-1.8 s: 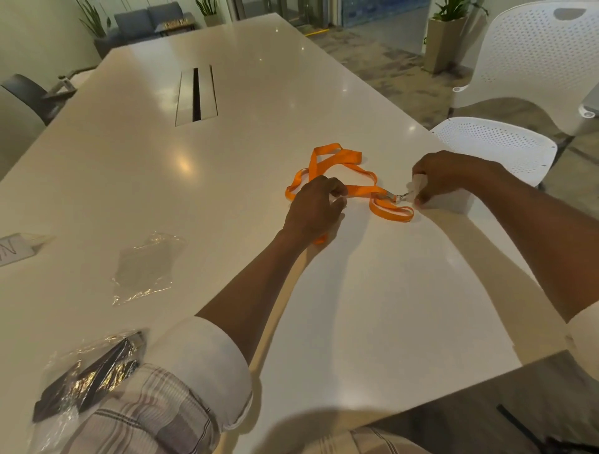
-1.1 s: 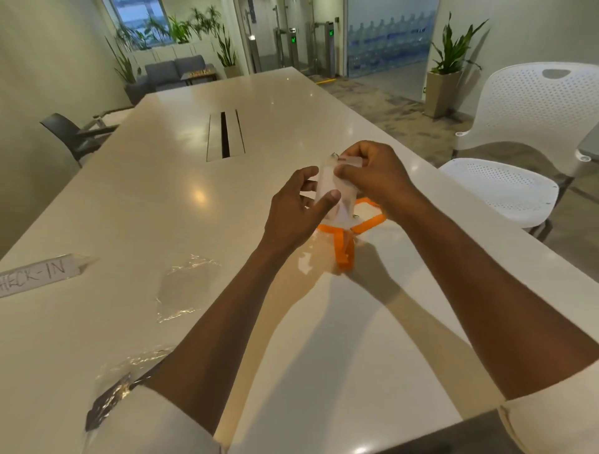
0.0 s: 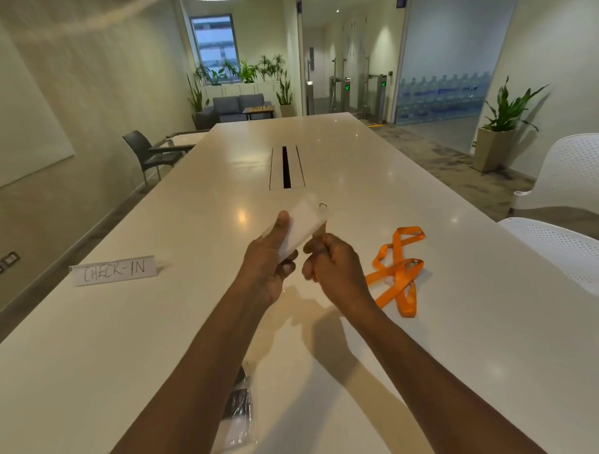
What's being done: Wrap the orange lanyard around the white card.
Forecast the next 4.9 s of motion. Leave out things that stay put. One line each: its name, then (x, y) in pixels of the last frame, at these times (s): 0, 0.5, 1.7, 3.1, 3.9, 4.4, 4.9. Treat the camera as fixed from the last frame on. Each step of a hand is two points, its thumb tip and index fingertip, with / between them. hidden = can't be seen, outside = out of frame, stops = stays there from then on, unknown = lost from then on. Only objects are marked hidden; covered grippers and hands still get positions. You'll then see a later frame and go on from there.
white card in holder with orange lanyard: (299, 225) (304, 242) (334, 236) (293, 229) (325, 288) (338, 301) (318, 271)
left hand: (289, 215)/(295, 229) (294, 221)/(289, 238) (299, 209)/(302, 235) (274, 210)/(266, 226) (311, 269)/(305, 279) (320, 278)/(314, 271) (300, 253)/(297, 268)
right hand: (316, 245)/(304, 254) (300, 289)/(300, 292) (332, 239)/(345, 245) (313, 270)/(307, 297) (314, 229)/(324, 232) (312, 243)/(329, 256) (326, 279)/(322, 288)

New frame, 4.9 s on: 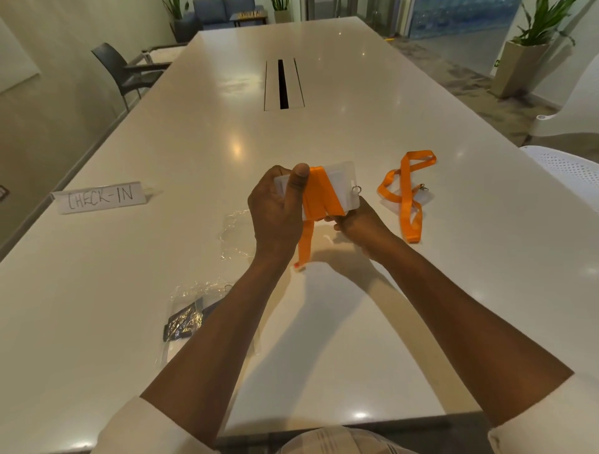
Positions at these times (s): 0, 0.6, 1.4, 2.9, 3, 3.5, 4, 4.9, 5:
white card in holder with orange lanyard: (320, 192) (295, 184) (312, 218) (329, 246) (331, 252) (308, 246) (322, 259) (355, 280) (355, 279)
left hand: (299, 169)/(297, 187) (274, 163)/(271, 187) (302, 195)/(298, 208) (329, 235)/(320, 232) (330, 240)/(318, 238) (302, 237)/(296, 244) (315, 252)/(307, 254) (339, 273)/(326, 285) (341, 271)/(325, 283)
right hand: (328, 202)/(323, 212) (310, 227)/(309, 244) (326, 213)/(324, 238) (325, 223)/(327, 231) (325, 228)/(327, 236) (328, 233)/(333, 233) (326, 261)/(331, 246) (345, 270)/(342, 249) (344, 270)/(342, 249)

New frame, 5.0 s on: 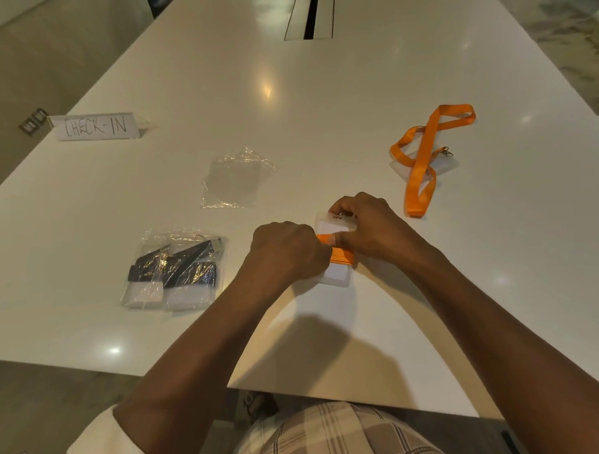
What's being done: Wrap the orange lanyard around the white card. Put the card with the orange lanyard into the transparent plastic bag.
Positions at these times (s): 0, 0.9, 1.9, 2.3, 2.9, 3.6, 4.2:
transparent plastic bag: (235, 179) (235, 179) (251, 172) (252, 190) (275, 177) (289, 183) (294, 176)
left hand: (322, 239)/(300, 249) (265, 188)/(239, 175) (244, 194)/(235, 177) (242, 152)/(241, 168) (272, 158)/(259, 171) (269, 163)/(268, 170) (316, 220)/(286, 135)
right hand: (326, 238)/(329, 214) (309, 186)/(315, 176) (275, 170)/(281, 167) (271, 161)/(274, 168) (283, 175)/(288, 178) (300, 174)/(307, 179) (302, 168)/(305, 168)

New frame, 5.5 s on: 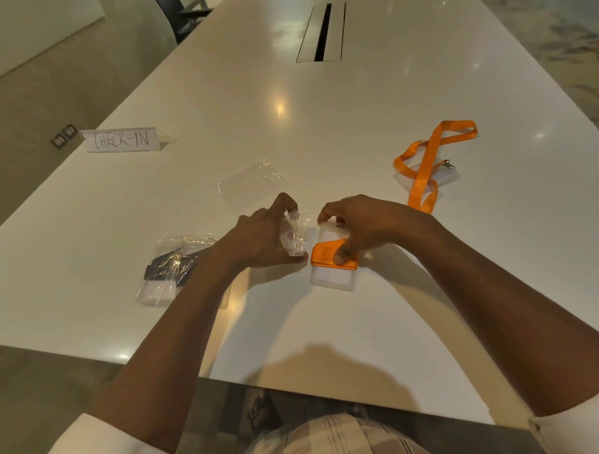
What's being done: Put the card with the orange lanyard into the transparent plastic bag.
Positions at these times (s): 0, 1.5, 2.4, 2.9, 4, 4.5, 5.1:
white card in holder with orange lanyard: (334, 255) (348, 205) (332, 215) (330, 219) (296, 228) (326, 227) (335, 233)
transparent plastic bag: (293, 234) (306, 213) (327, 221) (330, 217) (295, 228) (325, 227) (336, 229)
left hand: (308, 256)/(294, 214) (321, 236)/(300, 192) (341, 237)/(320, 195) (333, 231)/(319, 195) (320, 214)/(329, 189) (313, 202)/(322, 190) (318, 189)/(331, 197)
right hand: (334, 262)/(320, 220) (346, 194)/(358, 181) (328, 207)/(342, 192) (331, 213)/(329, 212) (322, 217)/(323, 187) (340, 191)/(340, 190) (356, 186)/(358, 187)

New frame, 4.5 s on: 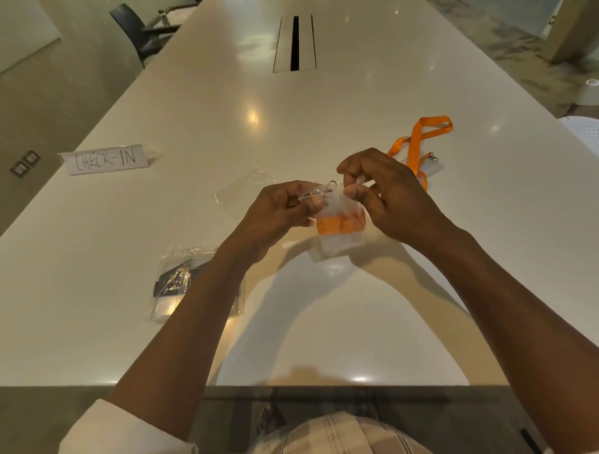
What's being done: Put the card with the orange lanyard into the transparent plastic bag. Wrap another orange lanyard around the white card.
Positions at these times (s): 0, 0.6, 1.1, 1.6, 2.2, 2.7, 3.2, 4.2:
white card in holder with orange lanyard: (339, 222) (348, 228) (320, 241) (250, 276) (201, 277) stops
transparent plastic bag: (338, 223) (348, 224) (320, 238) (250, 278) (200, 277) (198, 272) stops
left hand: (322, 200)/(327, 189) (326, 188)/(338, 194) (291, 190)/(300, 201) (217, 255)/(201, 234) (175, 272)/(172, 240) (191, 239)/(177, 200) (332, 209)/(324, 185) (412, 178)/(384, 166)
right hand: (347, 188)/(347, 186) (361, 182)/(362, 183) (329, 190)/(330, 194) (261, 249)/(267, 242) (213, 253)/(220, 241) (225, 222)/(238, 217) (352, 186)/(359, 181) (408, 172)/(419, 174)

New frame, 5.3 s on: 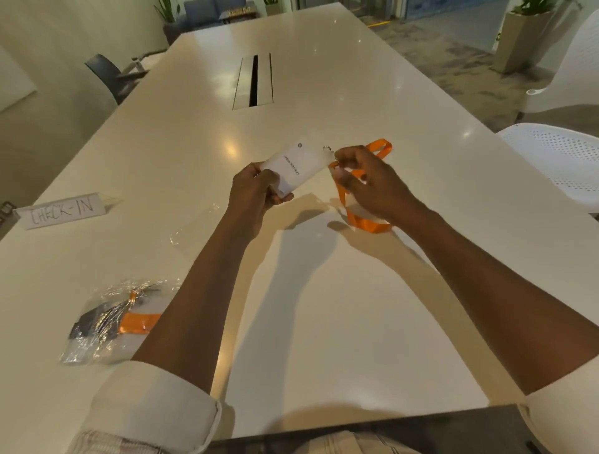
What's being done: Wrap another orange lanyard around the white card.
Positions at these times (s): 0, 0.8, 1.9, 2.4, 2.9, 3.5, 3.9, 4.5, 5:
printed white card with orange lanyard: (295, 167) (293, 174) (279, 179) (328, 212) (323, 182) (292, 128) (283, 152) (290, 195) (320, 208)
left hand: (277, 181)/(278, 173) (272, 188)/(280, 182) (275, 167)/(269, 180) (313, 201)/(312, 207) (301, 174)/(304, 168) (270, 114)/(268, 120) (265, 135)/(258, 146) (276, 173)/(271, 188) (290, 186)/(297, 197)
right hand: (334, 174)/(336, 162) (310, 184)/(301, 185) (283, 214)/(293, 218) (304, 149)/(310, 144) (310, 205)/(320, 201) (284, 167)/(281, 155) (289, 187)/(285, 207) (288, 148)/(299, 173) (290, 141)/(304, 148)

